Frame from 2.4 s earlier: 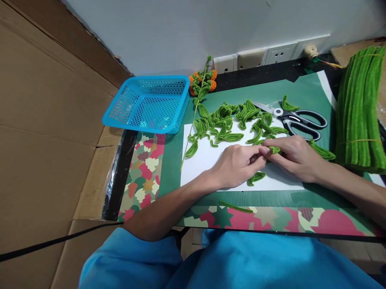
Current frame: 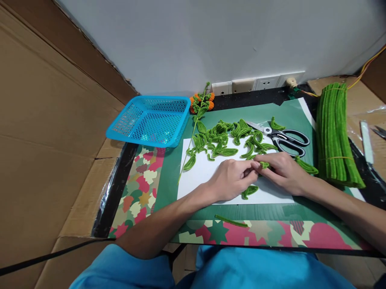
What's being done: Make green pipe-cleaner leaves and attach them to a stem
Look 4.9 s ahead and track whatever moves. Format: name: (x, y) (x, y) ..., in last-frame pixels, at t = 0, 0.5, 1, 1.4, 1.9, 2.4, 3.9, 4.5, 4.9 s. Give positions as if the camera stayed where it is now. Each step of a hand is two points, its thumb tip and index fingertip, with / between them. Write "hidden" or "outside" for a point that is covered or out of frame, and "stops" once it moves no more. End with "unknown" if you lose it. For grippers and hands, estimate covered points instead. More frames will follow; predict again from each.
green pipe-cleaner leaf: (264, 165) (263, 165) (264, 165) (270, 162) (269, 156) (261, 160) (248, 169) (258, 158) (253, 156)
left hand: (256, 173)/(254, 180) (255, 173)/(253, 180) (256, 174)/(254, 180) (263, 174)/(261, 180) (259, 165)/(251, 175) (262, 161)/(256, 160) (254, 159)/(248, 151) (259, 160)/(251, 171) (255, 159)/(245, 170)
right hand: (254, 167)/(261, 174) (254, 167)/(261, 174) (254, 167)/(262, 174) (259, 171)/(269, 178) (256, 154)/(271, 168) (253, 161)/(262, 170) (253, 158)/(250, 162) (263, 145)/(259, 148) (255, 149)/(253, 146)

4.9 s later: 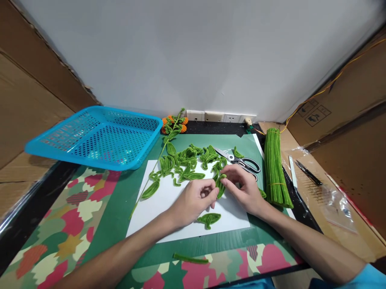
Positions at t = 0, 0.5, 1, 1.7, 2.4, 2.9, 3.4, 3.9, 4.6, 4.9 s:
left hand: (222, 189)/(213, 201) (224, 191)/(216, 205) (223, 190)/(212, 207) (223, 192)/(212, 207) (223, 192)/(209, 207) (223, 192)/(209, 209) (223, 190)/(210, 206) (220, 187)/(214, 201) stops
right hand: (222, 180)/(221, 176) (227, 184)/(217, 180) (222, 184)/(216, 183) (222, 185)/(219, 185) (224, 184)/(235, 197) (225, 185)/(232, 198) (228, 181)/(219, 177) (231, 185)/(220, 175) (232, 196)/(219, 178) (235, 196)/(222, 192)

